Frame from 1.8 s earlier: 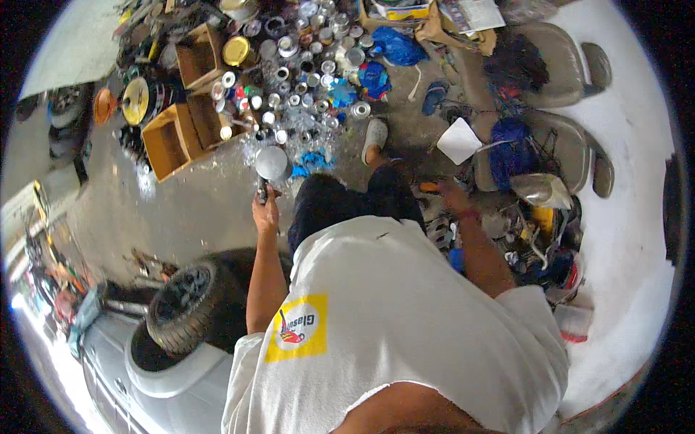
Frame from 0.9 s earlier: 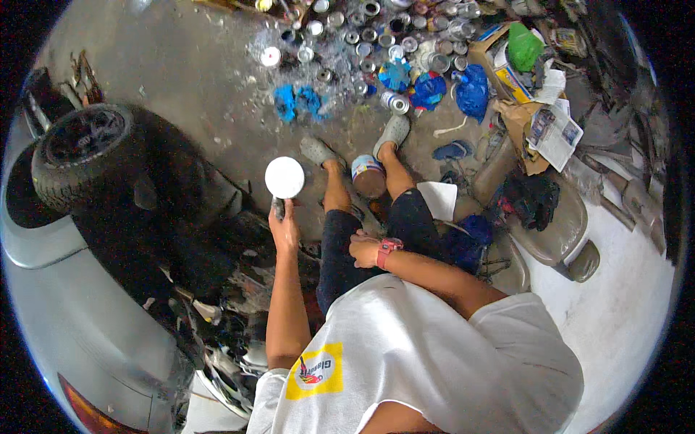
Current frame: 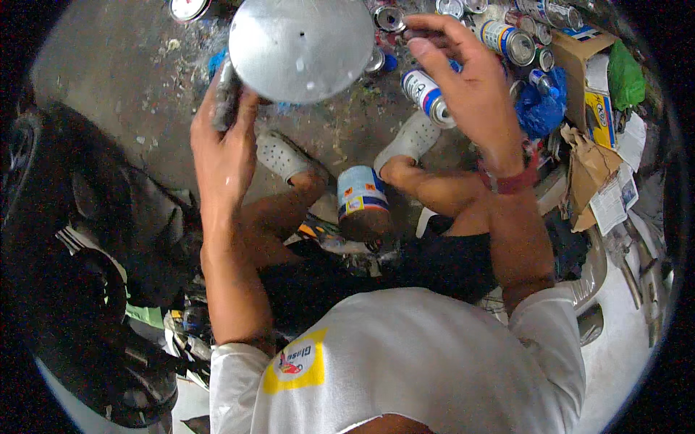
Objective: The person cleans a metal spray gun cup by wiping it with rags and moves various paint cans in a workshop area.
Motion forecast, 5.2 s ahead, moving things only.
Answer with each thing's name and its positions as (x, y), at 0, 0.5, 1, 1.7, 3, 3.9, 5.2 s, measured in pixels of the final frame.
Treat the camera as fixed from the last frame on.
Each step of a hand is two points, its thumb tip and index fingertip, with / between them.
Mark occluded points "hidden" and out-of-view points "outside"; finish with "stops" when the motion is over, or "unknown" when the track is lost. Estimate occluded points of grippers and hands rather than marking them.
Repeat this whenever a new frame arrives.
metal spray gun with cup: (271, 72) (289, 76) (283, 70) (289, 63) (218, 38) (189, 97) (195, 16)
round metal cup lid: (301, 43) (316, 65) (391, 105) (355, 64) (452, 37) (443, 42) (443, 42)
left hand: (251, 94)/(237, 70) (262, 100)/(245, 79) (278, 100)/(261, 82) (277, 86)/(263, 53) (210, 93)/(215, 85) (161, 85)/(184, 61) (190, 81)/(201, 66)
right hand: (413, 47)/(411, 29) (429, 65)/(440, 20) (368, 143)/(400, 100) (364, 94)/(365, 65) (435, 40)/(469, 19) (356, 295)/(340, 301) (429, 286)/(613, 252)

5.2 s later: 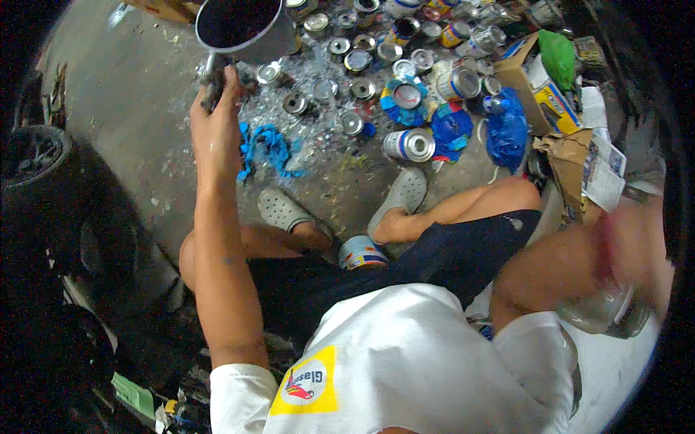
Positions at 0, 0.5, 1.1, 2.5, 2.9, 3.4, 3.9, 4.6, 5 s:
metal spray gun with cup: (243, 38) (323, 95) (343, 82) (372, 98) (372, 99) (375, 99) (349, 86) (256, 42) (206, 38)
white and blue thinner can: (409, 144) (416, 144) (452, 118) (487, 114) (491, 116) (469, 100) (455, 135) (425, 135) (424, 134)
left hand: (232, 72)/(236, 79) (292, 104)/(283, 67) (309, 101)/(297, 80) (342, 109)/(333, 82) (342, 110)/(333, 82) (342, 112)/(333, 84) (326, 99)/(318, 77) (249, 67)/(256, 71) (207, 66)/(214, 68)
right hand: (409, 156)/(498, 24) (393, 144)/(433, 138) (423, 123)/(477, 95) (449, 129)/(455, 54) (454, 129)/(451, 56) (443, 125)/(465, 48) (440, 123)/(478, 119) (409, 137)/(442, 129) (405, 138)/(450, 129)

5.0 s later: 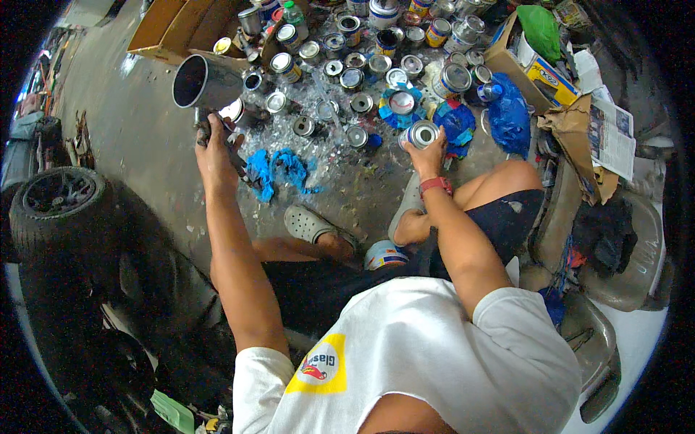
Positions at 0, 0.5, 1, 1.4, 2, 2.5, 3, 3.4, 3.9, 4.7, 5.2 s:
metal spray gun with cup: (207, 91) (184, 122) (198, 124) (186, 97) (211, 83) (230, 70) (225, 75) (227, 76) (222, 75) (222, 80) (221, 96)
left hand: (214, 114)/(220, 114) (188, 141)/(197, 142) (202, 144)/(214, 146) (187, 117)/(202, 121) (209, 95)/(222, 102) (229, 81)/(239, 95) (225, 84)/(238, 98) (227, 87)/(238, 100) (223, 87)/(234, 99) (223, 91)/(234, 104) (211, 108)/(201, 101)
right hand: (403, 143)/(444, 125) (428, 91)/(470, 72) (481, 58)/(499, 41) (345, 44)/(359, 26) (314, 83)/(317, 57) (328, 81)/(330, 56) (328, 83)/(330, 58) (327, 84)/(328, 58) (326, 83)/(328, 58) (325, 77)/(329, 54) (340, 45)/(348, 26)

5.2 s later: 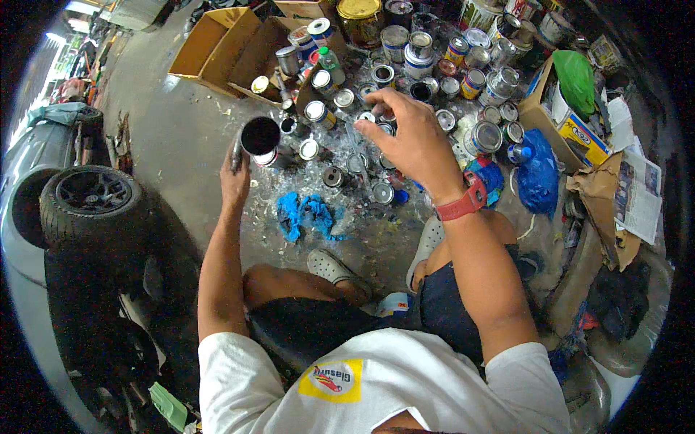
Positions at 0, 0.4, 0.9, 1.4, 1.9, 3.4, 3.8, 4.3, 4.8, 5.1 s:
metal spray gun with cup: (256, 141) (255, 154) (240, 124) (254, 120) (250, 120) outside (337, 3) (332, 176) (382, 173) (400, 168)
white and blue thinner can: (443, 204) (443, 204) (443, 204) (443, 204) (443, 204) (443, 204) (443, 204) (451, 196) (462, 194) (470, 175)
left hand: (246, 153)/(237, 142) (247, 172)/(250, 169) (238, 136)/(252, 140) (254, 130)/(264, 141) (247, 130)/(259, 143) (410, 9)/outside (336, 18)/(334, 16) (320, 203)/(307, 186) (359, 193)/(346, 170) (376, 188)/(362, 164)
right hand: (362, 124)/(372, 100) (371, 117)/(386, 94) (362, 125)/(375, 101) (358, 125)/(366, 102) (362, 123)/(374, 98) (482, 98)/(480, 92) (551, 104)/(543, 104) (431, 193)/(479, 190) (445, 191)/(482, 186) (442, 193)/(478, 156)

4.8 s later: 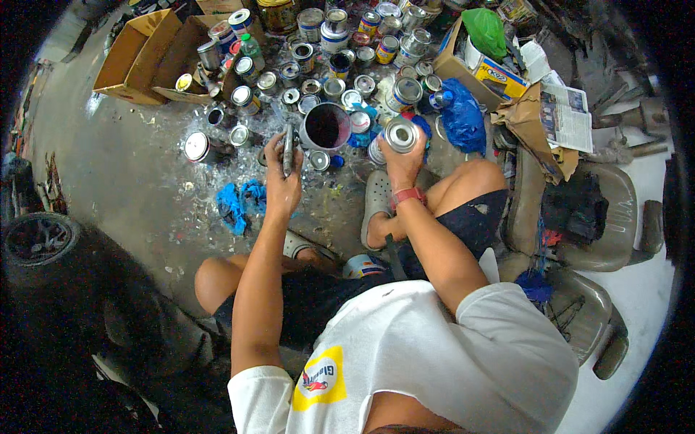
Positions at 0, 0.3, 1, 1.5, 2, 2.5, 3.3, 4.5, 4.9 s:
metal spray gun with cup: (319, 129) (335, 121) (338, 126) (341, 127) (309, 111) (278, 114) (286, 125) (296, 124) (304, 117)
white and blue thinner can: (395, 140) (402, 108) (413, 120) (418, 118) (426, 100) (397, 95) (388, 94) stops
left hand: (301, 153)/(284, 134) (316, 145)/(298, 124) (318, 147)/(300, 127) (321, 148)/(303, 126) (303, 140)/(285, 129) (277, 140)/(260, 134) (286, 145)/(269, 138) (293, 146)/(276, 137) (298, 141)/(281, 131)
right hand: (380, 138)/(413, 126) (383, 123)/(409, 81) (390, 137)/(386, 90) (390, 131)/(386, 89) (417, 73)/(446, 66) (381, 101)/(409, 87) (409, 162)/(412, 162) (411, 152)/(413, 160) (419, 153)/(420, 153)

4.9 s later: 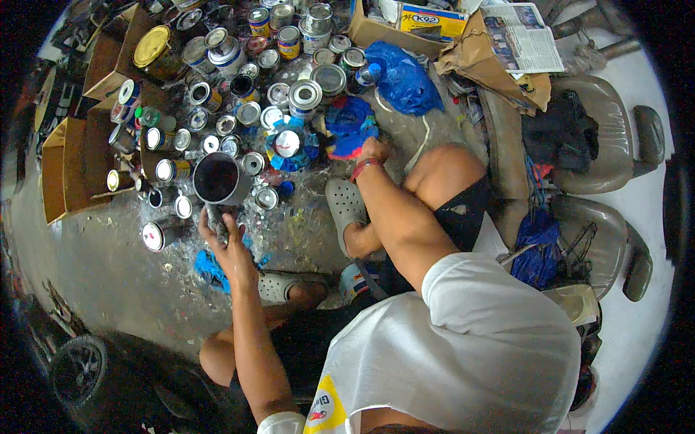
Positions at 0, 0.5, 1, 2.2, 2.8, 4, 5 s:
metal spray gun with cup: (220, 184) (217, 185) (214, 189) (142, 224) (203, 187) (180, 214) (182, 219)
round blue and orange rag: (352, 131) (385, 137) (350, 116) (342, 149) (348, 145) stops
left hand: (225, 216)/(207, 209) (223, 219)/(205, 211) (221, 222)/(205, 214) (161, 245)/(151, 240) (212, 221)/(195, 212) (196, 238)/(187, 232) (196, 238)/(186, 234)
right hand: (368, 140)/(369, 139) (396, 133)/(399, 126) (347, 125)/(353, 112) (338, 138)/(341, 151) (371, 198)/(381, 161) (296, 236)/(295, 208) (299, 238)/(297, 211)

